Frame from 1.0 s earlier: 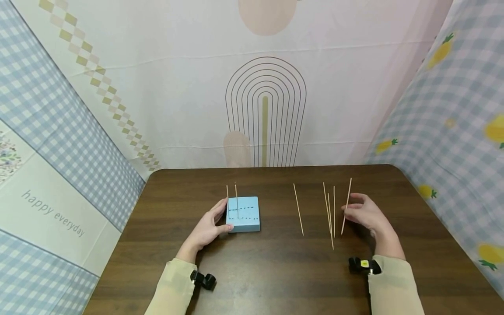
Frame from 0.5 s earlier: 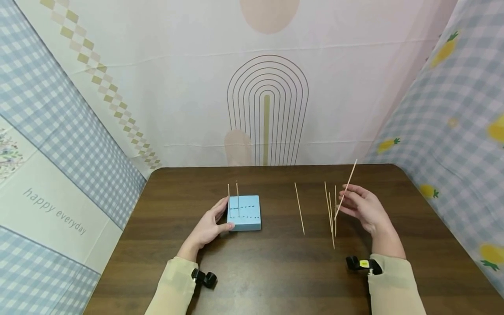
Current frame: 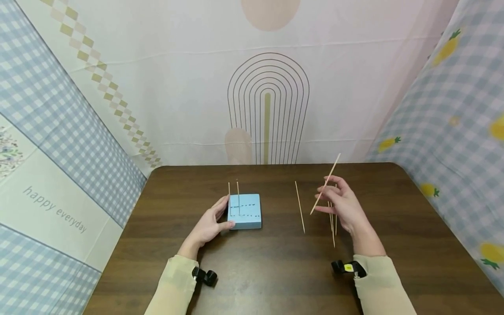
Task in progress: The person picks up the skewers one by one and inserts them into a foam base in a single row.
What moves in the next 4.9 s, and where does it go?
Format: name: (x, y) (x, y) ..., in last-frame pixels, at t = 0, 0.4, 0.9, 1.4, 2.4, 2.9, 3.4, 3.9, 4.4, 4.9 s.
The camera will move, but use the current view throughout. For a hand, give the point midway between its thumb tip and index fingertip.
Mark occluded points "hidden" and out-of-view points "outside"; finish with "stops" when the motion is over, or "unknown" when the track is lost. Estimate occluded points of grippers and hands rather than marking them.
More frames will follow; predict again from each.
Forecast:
wooden skewer: (325, 184) (283, 188) (260, 184) (251, 189) (248, 193) (246, 196) stops
right hand: (324, 184) (279, 196) (254, 190) (245, 201) (244, 204) (244, 207) stops

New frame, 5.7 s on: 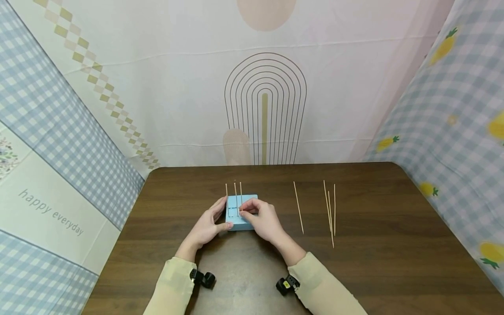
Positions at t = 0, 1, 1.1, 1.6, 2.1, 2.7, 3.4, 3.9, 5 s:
right hand: (241, 211) (241, 212) (241, 212) (242, 212) (242, 213) (250, 208) (303, 200) (324, 198) (336, 207)

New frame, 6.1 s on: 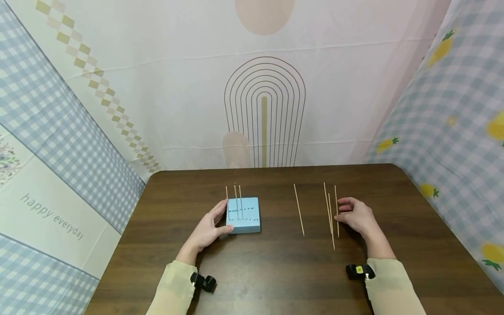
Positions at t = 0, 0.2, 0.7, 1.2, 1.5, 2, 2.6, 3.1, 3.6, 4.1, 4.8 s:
wooden skewer: (337, 212) (337, 211) (337, 211) (340, 212) (340, 211) (341, 210) (341, 204) (338, 193) (341, 185) (325, 182) (283, 183)
right hand: (337, 210) (337, 211) (339, 211) (341, 210) (341, 210) (343, 209) (342, 203) (338, 198) (338, 191) (323, 190) (283, 194)

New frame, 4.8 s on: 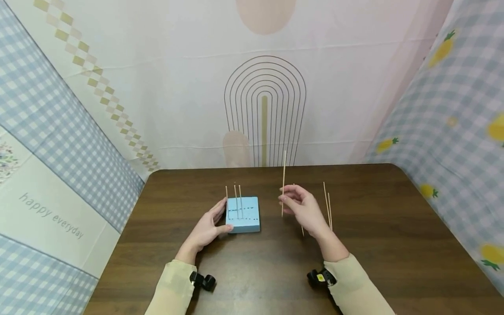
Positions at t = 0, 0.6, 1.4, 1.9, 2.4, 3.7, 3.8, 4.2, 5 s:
wooden skewer: (283, 183) (257, 185) (255, 193) (250, 198) (248, 198) (245, 201) stops
right hand: (283, 194) (259, 201) (250, 206) (247, 209) (246, 211) (246, 215) stops

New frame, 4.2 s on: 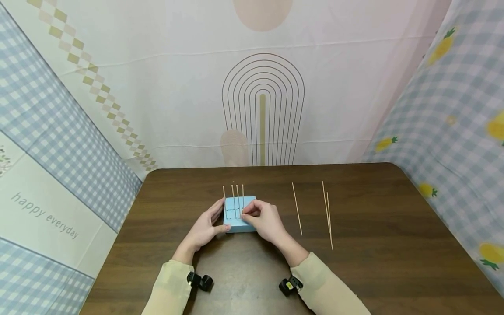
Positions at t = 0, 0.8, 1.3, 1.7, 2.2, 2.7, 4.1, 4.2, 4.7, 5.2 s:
right hand: (244, 214) (243, 214) (244, 216) (247, 214) (271, 205) (314, 203) (330, 212) (330, 212) stops

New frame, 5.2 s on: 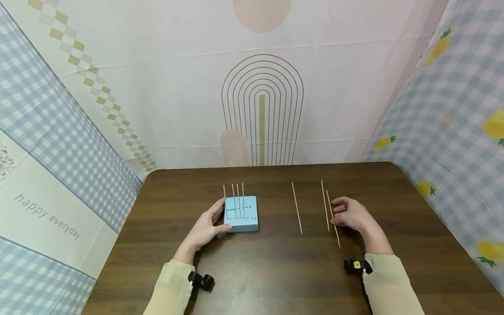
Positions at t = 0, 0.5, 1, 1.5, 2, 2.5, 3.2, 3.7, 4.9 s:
wooden skewer: (333, 219) (334, 219) (335, 218) (336, 215) (338, 213) (338, 206) (343, 191) (340, 187) (300, 177)
right hand: (334, 212) (335, 212) (337, 211) (337, 209) (338, 206) (339, 201) (344, 186) (339, 185) (295, 182)

